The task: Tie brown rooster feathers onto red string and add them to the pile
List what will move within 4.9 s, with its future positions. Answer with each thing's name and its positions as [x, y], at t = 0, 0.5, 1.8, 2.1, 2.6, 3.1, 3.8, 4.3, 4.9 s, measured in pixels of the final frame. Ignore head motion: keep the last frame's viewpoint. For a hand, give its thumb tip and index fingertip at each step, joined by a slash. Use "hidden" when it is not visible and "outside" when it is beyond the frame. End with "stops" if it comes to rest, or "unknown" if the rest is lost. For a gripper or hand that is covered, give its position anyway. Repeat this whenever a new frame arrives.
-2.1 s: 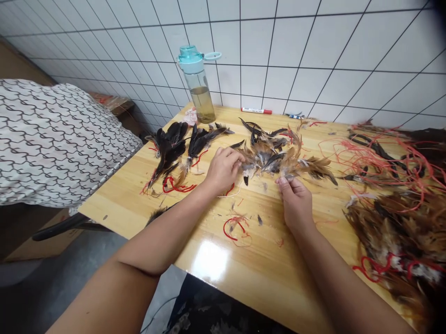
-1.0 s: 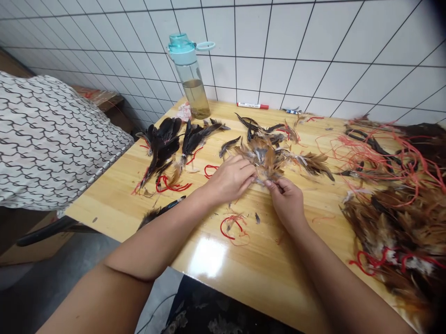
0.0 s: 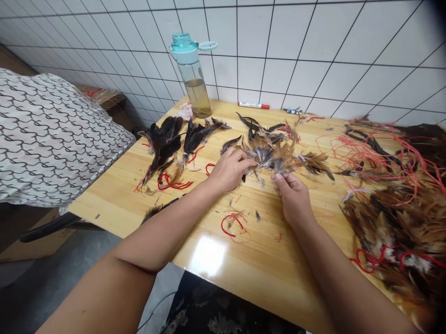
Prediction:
bunch of brown rooster feathers: [282, 159] [278, 161] [283, 159] [281, 161] [278, 162] [267, 161] [265, 165] [259, 167] [250, 161]
left hand: [247, 167]/[255, 166] [248, 166]/[249, 169] [245, 162]/[246, 163] [256, 182]/[245, 181] [251, 174]/[247, 176] [262, 179]/[255, 180] [266, 185]/[262, 185] [269, 190]/[263, 191] [265, 177]/[261, 179]
right hand: [276, 174]/[273, 178] [270, 178]/[269, 185] [272, 175]/[272, 182] [271, 176]/[272, 184] [269, 178]/[271, 186] [262, 182]/[262, 189] [260, 188]/[257, 190] [257, 191]/[257, 197] [259, 188]/[259, 189]

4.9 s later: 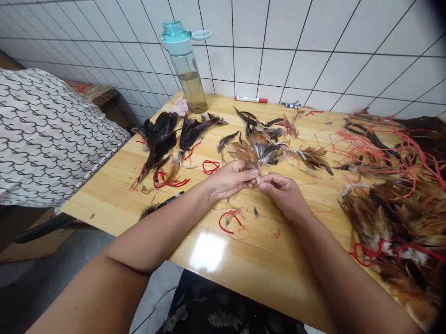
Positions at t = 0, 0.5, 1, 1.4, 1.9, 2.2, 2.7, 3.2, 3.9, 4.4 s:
bunch of brown rooster feathers: [247, 157] [245, 155] [246, 156] [252, 160] [280, 154] [282, 153] [274, 157] [268, 158] [280, 155] [277, 157]
left hand: [262, 172]/[258, 175] [263, 170]/[258, 171] [264, 171]/[258, 173] [264, 184]/[262, 179] [246, 164]/[247, 166] [249, 178]/[246, 176] [253, 170]/[252, 170] [264, 175]/[255, 175] [248, 166]/[246, 166] [245, 167]/[243, 169]
right hand: [257, 184]/[256, 185] [259, 181]/[258, 183] [258, 181]/[256, 184] [256, 186]/[259, 191] [269, 172]/[270, 180] [274, 168]/[271, 175] [267, 174]/[267, 181] [262, 178]/[264, 185] [269, 171]/[269, 180] [269, 173]/[267, 179]

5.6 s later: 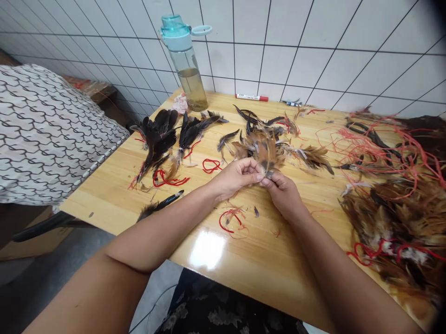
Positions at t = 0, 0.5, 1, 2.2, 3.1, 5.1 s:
bunch of brown rooster feathers: [269, 158] [260, 158] [260, 158] [285, 154] [278, 157] [290, 154]
left hand: [268, 177]/[260, 174] [268, 178]/[256, 175] [266, 181]/[263, 175] [253, 173]/[253, 176] [245, 171]/[248, 174] [261, 172]/[260, 170]
right hand: [261, 180]/[260, 186] [259, 184]/[257, 192] [257, 182]/[257, 189] [273, 169]/[269, 176] [271, 173]/[267, 178] [276, 167]/[272, 174]

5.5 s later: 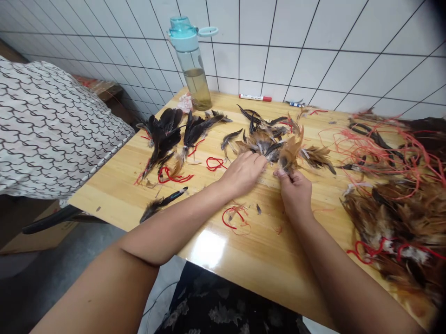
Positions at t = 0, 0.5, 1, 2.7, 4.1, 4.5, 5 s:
bunch of brown rooster feathers: [290, 154] [274, 159] [282, 156] [287, 155] [273, 158] [284, 156] [281, 156]
single brown feather with pale base: hidden hidden hidden [246, 161] [262, 160] [244, 164] [253, 159]
left hand: [263, 167]/[261, 169] [266, 173]/[264, 172] [258, 160]/[260, 158] [237, 162]/[236, 164] [258, 163]/[254, 162] [236, 163]/[235, 164] [243, 161]/[242, 164]
right hand: [279, 171]/[275, 174] [269, 176]/[270, 185] [272, 173]/[272, 175] [275, 168]/[272, 176] [265, 175]/[265, 177] [270, 170]/[270, 175] [269, 171]/[269, 176]

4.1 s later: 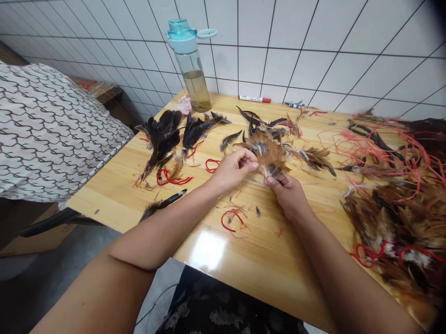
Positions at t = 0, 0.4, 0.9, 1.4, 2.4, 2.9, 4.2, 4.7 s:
bunch of brown rooster feathers: [272, 160] [283, 158] [280, 158] [274, 158] [269, 162] [270, 165] [253, 154] [253, 154]
single brown feather with pale base: [261, 162] [243, 166] [252, 161] [268, 163] hidden hidden hidden hidden
left hand: [257, 165]/[253, 164] [235, 165]/[234, 166] [242, 163]/[241, 166] [266, 175]/[261, 176] [268, 181]/[259, 177] [271, 186]/[265, 186] [268, 174]/[261, 180] [267, 172]/[263, 179]
right hand: [264, 177]/[265, 178] [269, 172]/[270, 177] [268, 173]/[268, 178] [266, 177]/[264, 180] [260, 180]/[257, 179] [261, 187]/[263, 193] [260, 184]/[258, 188] [260, 183]/[260, 189]

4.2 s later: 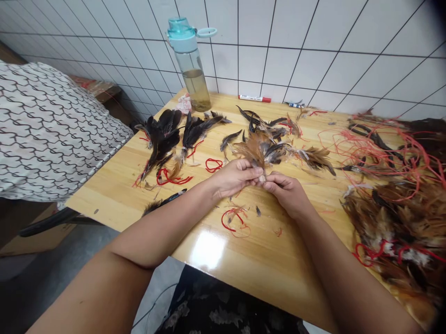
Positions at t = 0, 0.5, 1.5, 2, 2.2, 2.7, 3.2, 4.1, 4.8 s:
bunch of brown rooster feathers: [254, 153] [254, 154] [253, 154] [257, 161] [259, 162] [286, 153] [286, 153] [282, 153] [270, 154]
left hand: [268, 174]/[262, 179] [267, 171]/[264, 179] [268, 176]/[265, 175] [266, 185]/[268, 181] [271, 185]/[269, 181] [228, 149]/[231, 150] [233, 157]/[236, 160] [242, 158]/[240, 161] [271, 172]/[262, 175]
right hand: [261, 183]/[258, 188] [261, 183]/[261, 188] [263, 179]/[262, 182] [259, 187]/[259, 193] [260, 184]/[264, 193] [274, 170]/[272, 179] [274, 169]/[273, 179] [272, 170]/[271, 180] [265, 177]/[263, 183]

